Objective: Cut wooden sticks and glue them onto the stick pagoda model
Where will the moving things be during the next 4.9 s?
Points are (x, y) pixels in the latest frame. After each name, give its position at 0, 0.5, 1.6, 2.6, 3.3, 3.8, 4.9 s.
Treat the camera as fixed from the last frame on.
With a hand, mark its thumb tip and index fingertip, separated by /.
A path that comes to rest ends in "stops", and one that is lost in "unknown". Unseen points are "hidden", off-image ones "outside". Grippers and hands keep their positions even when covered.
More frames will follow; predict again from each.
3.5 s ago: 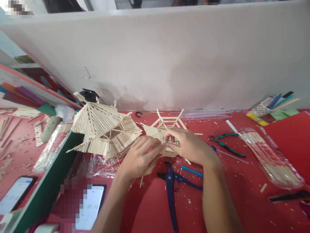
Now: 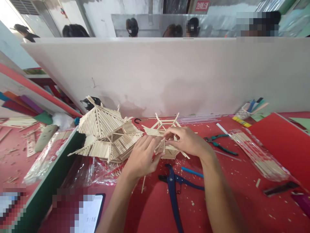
short wooden stick piece: (164, 141) (165, 143) (164, 142) (159, 148) stops
left hand: (163, 151)/(163, 140) (163, 152)/(169, 140) (162, 152)/(162, 140) (147, 138)/(150, 137) (145, 139)/(150, 138) stops
right hand: (167, 141)/(163, 139) (168, 141)/(168, 140) (166, 142)/(164, 144) (164, 134)/(164, 136) (164, 133)/(157, 135) stops

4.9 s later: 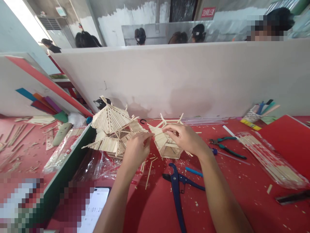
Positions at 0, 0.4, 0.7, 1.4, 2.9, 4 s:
left hand: (149, 138)/(155, 135) (152, 137)/(155, 137) (154, 136)/(157, 136) (164, 151)/(170, 151) (166, 149)/(167, 143) (165, 149)/(167, 142)
right hand: (168, 131)/(162, 133) (167, 134)/(161, 133) (167, 136)/(162, 133) (171, 138)/(167, 137) stops

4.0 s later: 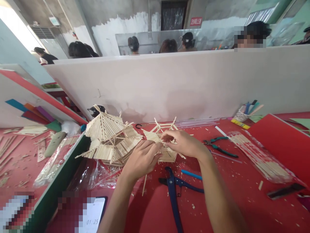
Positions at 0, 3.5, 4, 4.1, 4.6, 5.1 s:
left hand: (160, 154)/(162, 147) (157, 151)/(162, 150) (153, 151)/(156, 149) (149, 154)/(151, 152) (142, 173)/(143, 175) (146, 176)/(146, 174)

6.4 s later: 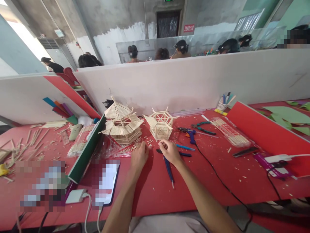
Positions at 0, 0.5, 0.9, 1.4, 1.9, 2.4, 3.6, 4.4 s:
long wooden stick: hidden (155, 146) (156, 146) (152, 149) (152, 146) (153, 146) (160, 139) (159, 141)
left hand: (147, 147)/(147, 148) (154, 147)/(156, 144) (157, 147)/(159, 146) (157, 150)/(154, 145) (156, 148)/(155, 146) (158, 149)/(155, 147) (159, 150)/(160, 146) (160, 152)/(157, 146)
right hand: (160, 144)/(159, 146) (159, 144)/(159, 144) (161, 145)/(162, 145) (159, 151)/(161, 150) (155, 151)/(158, 151) (155, 152)/(159, 150) (159, 147)/(160, 143) (156, 149)/(157, 147)

